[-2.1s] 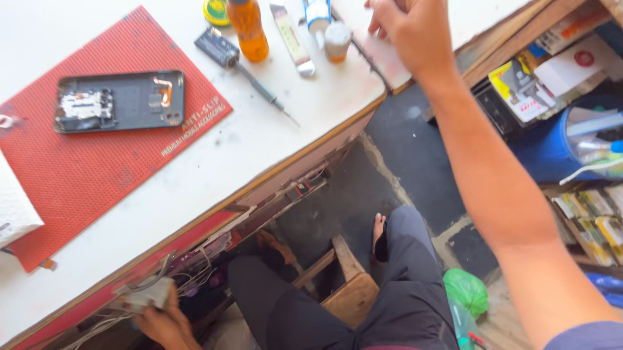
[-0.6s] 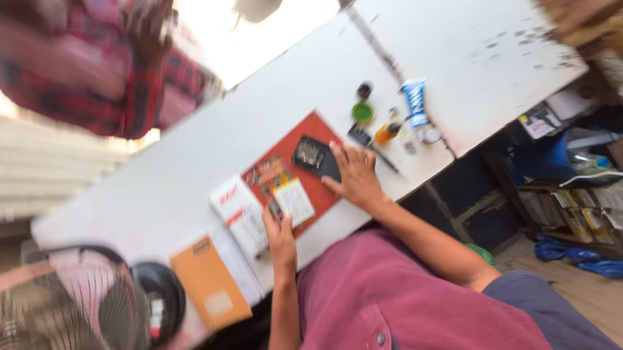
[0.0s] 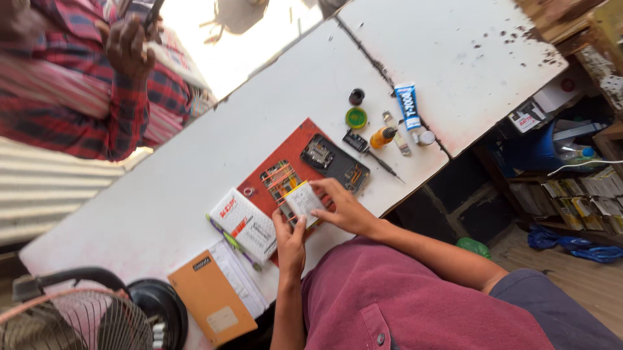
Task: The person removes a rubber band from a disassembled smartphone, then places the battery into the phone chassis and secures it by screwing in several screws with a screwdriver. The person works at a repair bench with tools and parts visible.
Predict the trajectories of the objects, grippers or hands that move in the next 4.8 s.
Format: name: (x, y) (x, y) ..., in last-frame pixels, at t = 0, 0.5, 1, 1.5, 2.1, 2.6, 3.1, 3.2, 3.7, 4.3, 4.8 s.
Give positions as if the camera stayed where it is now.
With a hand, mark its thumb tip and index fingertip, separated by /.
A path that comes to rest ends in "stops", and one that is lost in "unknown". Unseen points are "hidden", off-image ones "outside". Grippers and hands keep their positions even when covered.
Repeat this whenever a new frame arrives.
opened smartphone chassis: (286, 192) (289, 196) (263, 207) (277, 199) (280, 208) (286, 220) (277, 223) (274, 222) (263, 226) (243, 229) (241, 229)
silver battery with yellow edges: (305, 204) (295, 214) (293, 210) (279, 224) stops
orange rubber band: hidden hidden (285, 230) (295, 225) (296, 233) (302, 248) (301, 251) (300, 252) (297, 245) (293, 237) (310, 219)
orange rubber band: hidden hidden (265, 209) (279, 201) (282, 210) (286, 218) (281, 221) (279, 220) (265, 222) (240, 225) (240, 226)
orange rubber band: (277, 176) (278, 179) (247, 191) (264, 179) (265, 192) (268, 202) (257, 206) (255, 207) (239, 214) (215, 230) (213, 223)
yellow rubber band: hidden hidden (272, 201) (285, 192) (287, 200) (292, 210) (283, 214) (281, 214) (268, 215) (245, 218) (244, 218)
left hand: (302, 216)/(289, 201) (293, 214)/(291, 204) (268, 226)/(264, 215) (282, 221)/(277, 209) (280, 224)/(276, 205) (265, 217)/(288, 198) (263, 217)/(285, 204) (260, 217)/(283, 203) (244, 222)/(268, 204) (219, 228)/(235, 203) (218, 235)/(232, 205)
right hand: (320, 206)/(317, 178) (323, 206)/(318, 180) (322, 198)/(318, 173) (304, 220)/(300, 213) (303, 234)/(300, 227) (305, 246)/(302, 240) (311, 253)/(308, 245) (311, 253)/(309, 245) (304, 248)/(304, 241) (306, 245)/(303, 242) (310, 220)/(309, 214)

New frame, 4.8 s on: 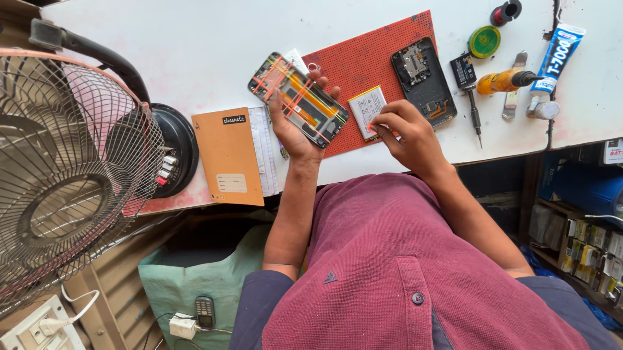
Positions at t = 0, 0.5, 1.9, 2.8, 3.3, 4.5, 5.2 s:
opened smartphone chassis: (298, 100) (340, 110) (314, 100) (308, 104) (346, 113) (341, 114) (352, 143)
white bubble-wrapped KDM package: (295, 64) (295, 64) (295, 64) (295, 64) (327, 80) (331, 67) (329, 63)
orange rubber band: (298, 97) (344, 112) (352, 112) (370, 118) hidden hidden hidden
orange rubber band: (273, 79) (331, 81) (288, 80) (283, 82) (334, 90) (327, 91) (361, 115)
yellow rubber band: (306, 90) (350, 100) (321, 89) (317, 93) (356, 102) (354, 108) (357, 140)
left hand: (273, 93)/(299, 70) (310, 96)/(352, 84) (269, 91)/(305, 62) (270, 93)/(305, 68) (342, 99)/(335, 75) (330, 98)/(329, 82) (366, 124)/(357, 106)
right hand: (372, 127)/(375, 121) (358, 120)/(358, 111) (363, 146)/(365, 137) (382, 124)/(385, 117) (364, 118)/(371, 111) (370, 120)/(373, 115) (367, 118)/(379, 113)

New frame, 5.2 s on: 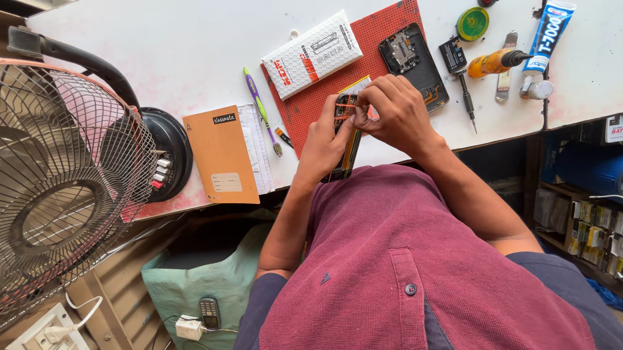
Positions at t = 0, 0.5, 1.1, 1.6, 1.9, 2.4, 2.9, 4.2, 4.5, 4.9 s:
opened smartphone chassis: (341, 136) (338, 146) (348, 149) (352, 156) (353, 155) (353, 159) (358, 162) (349, 154) (351, 154) (346, 167)
orange rubber band: (348, 107) (346, 119) (361, 121) (373, 134) (377, 135) (375, 139) (383, 142) (372, 124) (379, 117) (384, 122)
orange rubber band: hidden hidden hidden hidden hidden hidden hidden hidden (350, 148) (346, 161)
yellow rubber band: (346, 133) (350, 154) (359, 156) (359, 167) (360, 166) (360, 171) (363, 173) (357, 165) (359, 164) (353, 178)
left hand: (354, 116)/(344, 98) (355, 128)/(352, 102) (364, 132)/(356, 98) (371, 146)/(373, 98) (373, 150)/(383, 107) (374, 155)/(383, 105) (379, 159)/(392, 112) (369, 145)/(378, 105) (371, 149)/(379, 107) (369, 167)/(384, 120)
right hand: (354, 110)/(365, 104) (356, 120)/(359, 110) (367, 105)/(365, 103) (379, 115)/(377, 119) (384, 122)/(382, 126) (387, 126)/(384, 129) (392, 126)/(387, 128) (387, 121)/(387, 122) (386, 112)/(385, 114) (398, 104)/(395, 109)

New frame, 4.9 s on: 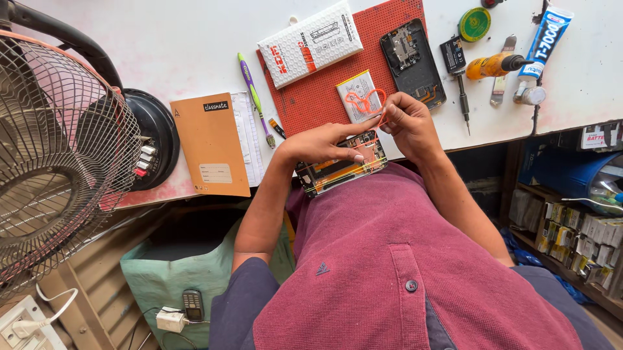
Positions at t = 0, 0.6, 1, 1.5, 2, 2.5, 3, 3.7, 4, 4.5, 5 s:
opened smartphone chassis: (341, 161) (327, 121) (334, 114) (330, 91) (321, 94) (338, 105) (352, 127) (338, 121) (337, 122) (306, 97) (306, 97)
white bubble-wrapped KDM package: (311, 45) (311, 45) (313, 40) (312, 33) (315, 31) (310, 30) stops
orange rubber band: (381, 119) (375, 107) hidden hidden hidden hidden hidden hidden hidden hidden hidden
orange rubber band: (341, 156) (316, 121) (324, 114) (321, 95) (319, 100) (335, 114) (360, 106) (340, 115) (327, 128) (315, 146) (361, 104)
yellow rubber band: (347, 173) (340, 123) (348, 113) (341, 83) (331, 87) (342, 88) (344, 108) (346, 134) (346, 144) (318, 92) (318, 91)
left hand: (364, 162)/(380, 116) (325, 96)/(326, 75) (302, 87)/(324, 63) (285, 84)/(305, 44) (281, 79)/(291, 40) (310, 83)/(324, 46) (366, 103)/(368, 68) (347, 120)/(347, 65) (322, 126)/(346, 61) (292, 67)/(289, 30) (308, 90)/(286, 40)
right hand: (395, 101)/(391, 106) (381, 110)/(383, 105) (365, 111)/(365, 101) (341, 131)/(349, 120) (343, 126)/(348, 124) (344, 117)/(342, 118) (366, 90)/(364, 95) (345, 111)/(344, 116) (328, 126)/(329, 128) (328, 142)/(329, 135) (356, 112)/(354, 101)

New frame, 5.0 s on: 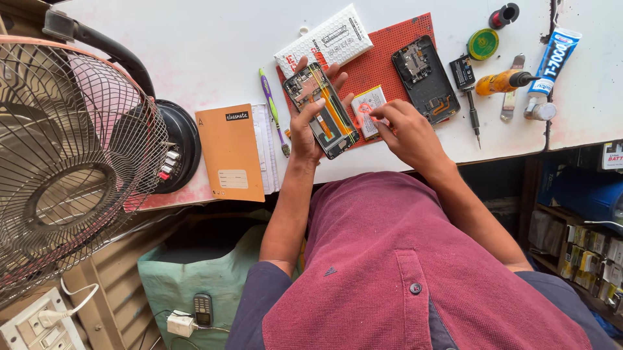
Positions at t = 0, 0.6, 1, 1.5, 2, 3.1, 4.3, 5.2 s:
opened smartphone chassis: (320, 111) (339, 114) (332, 111) (332, 115) (333, 115) (352, 134) (322, 133) (330, 131)
yellow rubber band: (332, 105) (352, 109) (345, 103) (346, 106) (349, 107) (352, 85) (396, 91) (396, 101)
left hand: (322, 104)/(304, 58) (341, 109)/(325, 65) (330, 103)/(308, 65) (328, 101)/(306, 68) (329, 98)/(309, 63) (356, 112)/(351, 71) (292, 112)/(305, 81) (281, 105)/(311, 79)
right hand: (368, 125)/(366, 116) (361, 123)/(366, 121) (367, 118)/(365, 115) (367, 120)/(364, 118) (369, 120)/(366, 122) (355, 78)/(352, 83) (393, 90)/(396, 83) (399, 99)/(399, 91)

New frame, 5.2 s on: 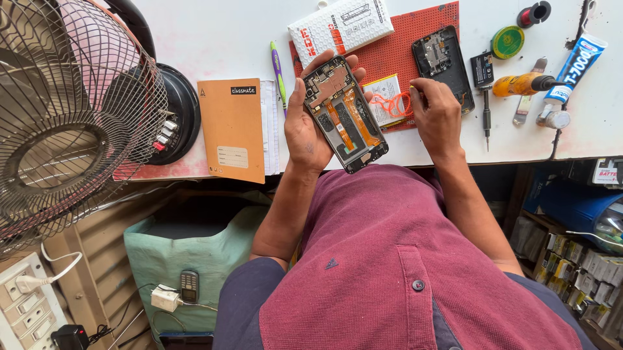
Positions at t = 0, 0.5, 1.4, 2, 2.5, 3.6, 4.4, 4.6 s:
opened smartphone chassis: (345, 115) (347, 114) (364, 107) (364, 107) (365, 108) (361, 109) (371, 143) (382, 150)
white bubble-wrapped KDM package: (342, 27) (342, 27) (336, 13) (332, 4) stops
left hand: (296, 81)/(330, 56) (296, 82)/(330, 57) (338, 99)/(347, 57) (338, 98)/(349, 60) (339, 97)/(352, 57) (356, 113)/(350, 66) (364, 128)/(367, 91) (372, 142)/(381, 103)
right hand: (413, 90)/(415, 82) (410, 91)/(408, 80) (364, 122)/(369, 105) (366, 121)/(366, 105) (368, 122)/(367, 106) (365, 129)/(368, 117) (386, 131)/(411, 103) (387, 143)/(408, 92)

